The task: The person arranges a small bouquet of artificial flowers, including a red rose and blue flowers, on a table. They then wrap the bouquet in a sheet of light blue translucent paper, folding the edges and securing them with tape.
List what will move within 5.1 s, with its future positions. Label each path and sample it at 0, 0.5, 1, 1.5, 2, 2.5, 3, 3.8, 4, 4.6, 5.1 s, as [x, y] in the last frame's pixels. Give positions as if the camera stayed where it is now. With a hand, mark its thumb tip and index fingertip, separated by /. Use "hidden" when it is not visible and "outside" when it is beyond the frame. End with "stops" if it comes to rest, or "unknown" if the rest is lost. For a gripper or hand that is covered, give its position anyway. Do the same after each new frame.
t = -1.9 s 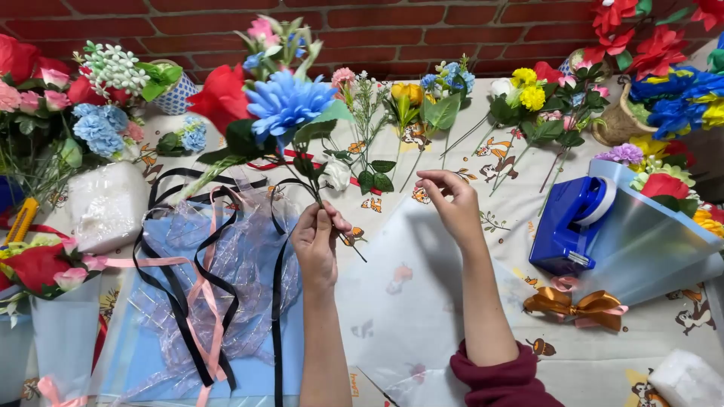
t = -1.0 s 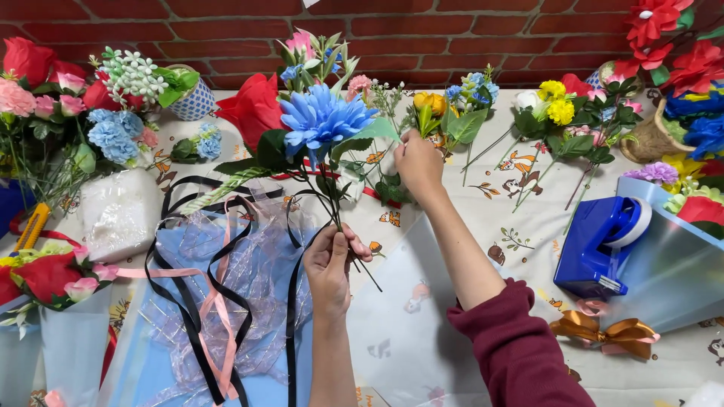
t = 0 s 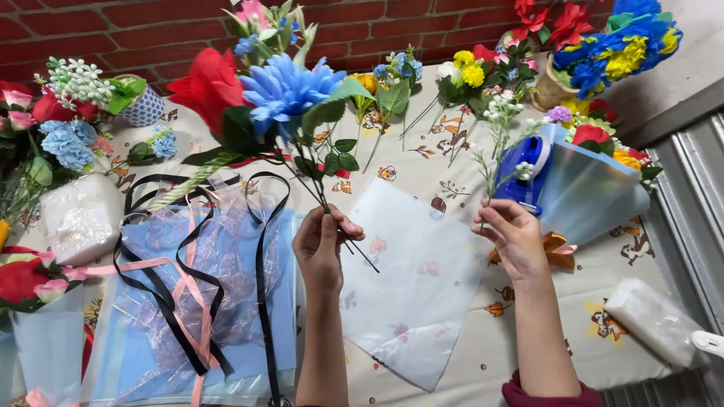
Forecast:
small bouquet with red rose and blue flower: [271, 113] [386, 179] [407, 210] [416, 208] [436, 219] [422, 210] [417, 194] [404, 188] [408, 189] [410, 189] [403, 193]
sprig of tiny white flowers: [500, 153] [478, 227] [430, 243] [432, 239] [426, 238] hidden hidden hidden hidden hidden hidden
left hand: [328, 214]/[341, 218] [401, 265]/[410, 267] [420, 294]/[421, 284] [415, 292]/[418, 284] [419, 295]/[426, 300] [408, 288]/[419, 295] [418, 272]/[421, 272] [406, 264]/[412, 267] stops
right hand: [485, 210]/[485, 202] [454, 293]/[458, 291] [431, 302]/[431, 296] [430, 319]/[422, 289] [423, 286]/[417, 280] [412, 278]/[412, 289] [418, 253]/[404, 248] [407, 252]/[402, 246] [410, 250]/[403, 246] [411, 248]/[403, 252] [411, 250]/[405, 254]

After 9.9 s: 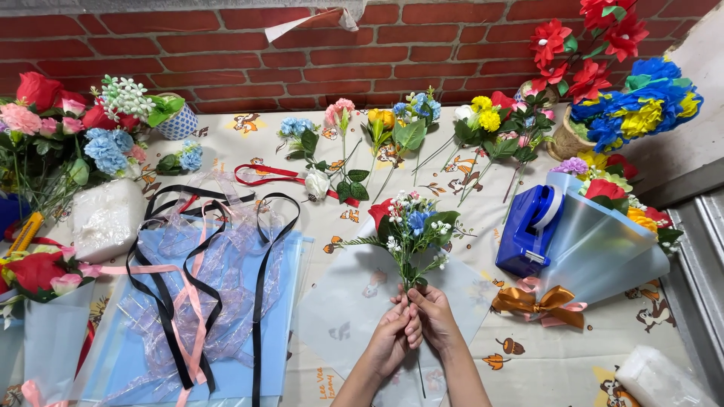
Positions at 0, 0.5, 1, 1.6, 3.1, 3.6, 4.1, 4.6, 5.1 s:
right hand: [409, 292]/[406, 291] [410, 293]/[407, 292] [423, 294]/[418, 279] [541, 246]/[544, 239] [532, 264]/[532, 267] [534, 269]/[536, 272] [538, 273]/[535, 279] [536, 271]/[536, 277] [471, 280]/[469, 267]

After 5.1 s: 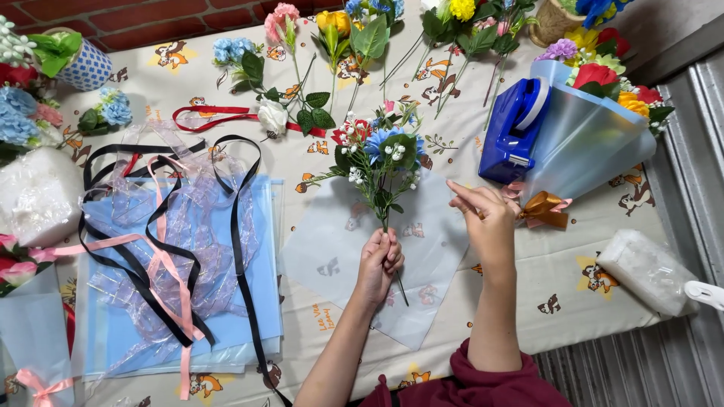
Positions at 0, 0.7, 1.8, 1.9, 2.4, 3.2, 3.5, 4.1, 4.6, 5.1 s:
small bouquet with red rose and blue flower: [377, 158] [383, 152] [385, 153] [377, 153] [371, 152] [377, 152] [387, 151] [376, 153] [388, 161] [410, 168]
left hand: [387, 233]/[392, 239] [388, 232]/[395, 238] [388, 232]/[396, 240] [384, 231]/[393, 238] [379, 230]/[388, 235] [384, 230]/[393, 236] [387, 232]/[397, 238] [385, 236]/[395, 242] [389, 240]/[397, 249] [395, 257]/[395, 265]
right hand: [451, 198]/[449, 184] [388, 222]/[397, 206] [383, 225]/[403, 217] [378, 223]/[396, 215] [398, 221]/[393, 209] [388, 226]/[383, 207] [385, 224]/[392, 207] [379, 230]/[400, 218] [389, 231]/[398, 214] [387, 248]/[389, 230]

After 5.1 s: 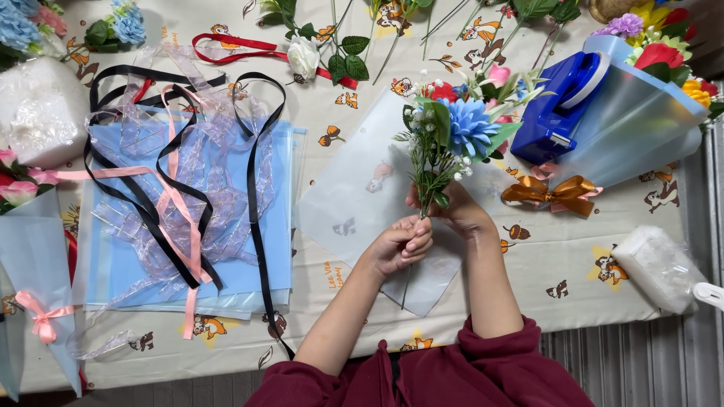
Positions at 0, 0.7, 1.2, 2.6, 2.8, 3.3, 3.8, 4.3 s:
small bouquet with red rose and blue flower: [452, 130] [451, 132] [416, 112] [415, 113] [419, 112] [413, 107] [414, 105] [427, 112]
left hand: [421, 222]/[419, 230] [421, 230]/[419, 236] [416, 202]/[420, 212] [412, 199]/[420, 210] [414, 197]/[421, 209] [407, 192]/[418, 196] [415, 189]/[424, 198] [418, 194]/[429, 204]
right hand: [415, 211]/[418, 194] [419, 216]/[406, 195] [417, 191]/[432, 180] [417, 194]/[415, 186] [416, 190]/[418, 188] [414, 182]/[417, 183] [424, 179]/[426, 171] [411, 186]/[430, 176]

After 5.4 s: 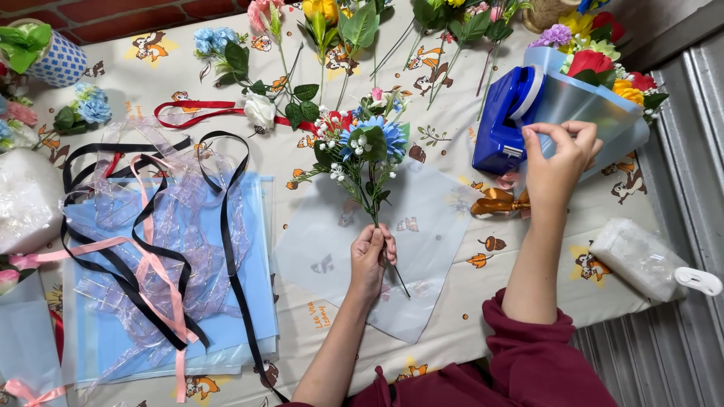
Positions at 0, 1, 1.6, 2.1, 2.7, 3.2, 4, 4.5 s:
blue tape dispenser: [506, 120] [506, 120] [506, 120] [506, 120] [506, 120] [511, 119] [475, 114] [477, 122]
wrapped bouquet with gold bow: [584, 113] [584, 113] [584, 113] [582, 126] [588, 132] stops
right hand: [525, 129]/[526, 131] [507, 175]/[505, 171] [507, 202]/[506, 189] [529, 200]/[533, 182] [518, 192]/[536, 185] [488, 150]/[530, 146] [461, 151]/[501, 133] [483, 165]/[560, 145]

